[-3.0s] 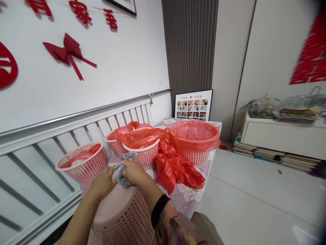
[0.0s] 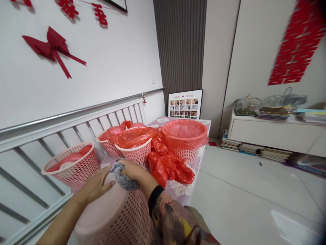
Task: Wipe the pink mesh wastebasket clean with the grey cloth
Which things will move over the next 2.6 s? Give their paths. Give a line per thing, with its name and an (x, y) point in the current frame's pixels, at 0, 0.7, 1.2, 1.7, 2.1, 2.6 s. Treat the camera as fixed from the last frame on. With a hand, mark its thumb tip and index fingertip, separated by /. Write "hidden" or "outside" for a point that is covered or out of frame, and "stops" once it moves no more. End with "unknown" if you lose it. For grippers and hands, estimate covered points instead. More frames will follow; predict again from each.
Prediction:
pink mesh wastebasket: (113, 212) (114, 213) (105, 211) (109, 211) (101, 212) (109, 212)
grey cloth: (123, 176) (122, 176) (121, 192) (119, 197) (118, 201) (144, 220)
left hand: (114, 180)/(116, 165) (104, 183)/(102, 173) (105, 176)/(104, 167) stops
right hand: (120, 174)/(115, 171) (122, 174)/(115, 170) (122, 199)/(122, 177) unknown

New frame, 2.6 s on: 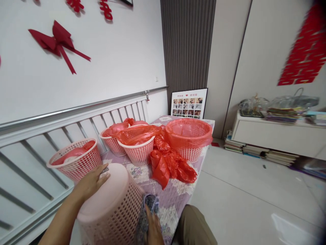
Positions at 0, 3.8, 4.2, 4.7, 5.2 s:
grey cloth: (146, 216) (139, 228) (124, 208) (144, 226) (127, 203)
right hand: (151, 238)/(145, 207) outside/(135, 241) (126, 236)/(118, 208) outside/(138, 240) (129, 213)/(125, 187)

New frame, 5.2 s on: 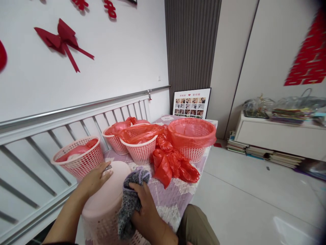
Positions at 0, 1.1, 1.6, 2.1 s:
grey cloth: (130, 201) (143, 215) (134, 205) hidden
right hand: (133, 211)/(129, 185) (147, 235)/(138, 214) (139, 220)/(133, 192) unknown

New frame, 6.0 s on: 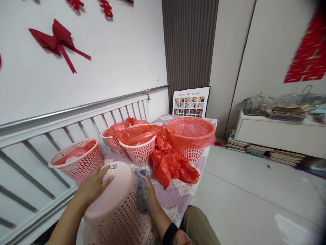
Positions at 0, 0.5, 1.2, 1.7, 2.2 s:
grey cloth: (142, 190) (143, 203) (135, 203) (130, 204) (145, 213)
right hand: (143, 176)/(137, 176) (140, 200)/(142, 186) unknown

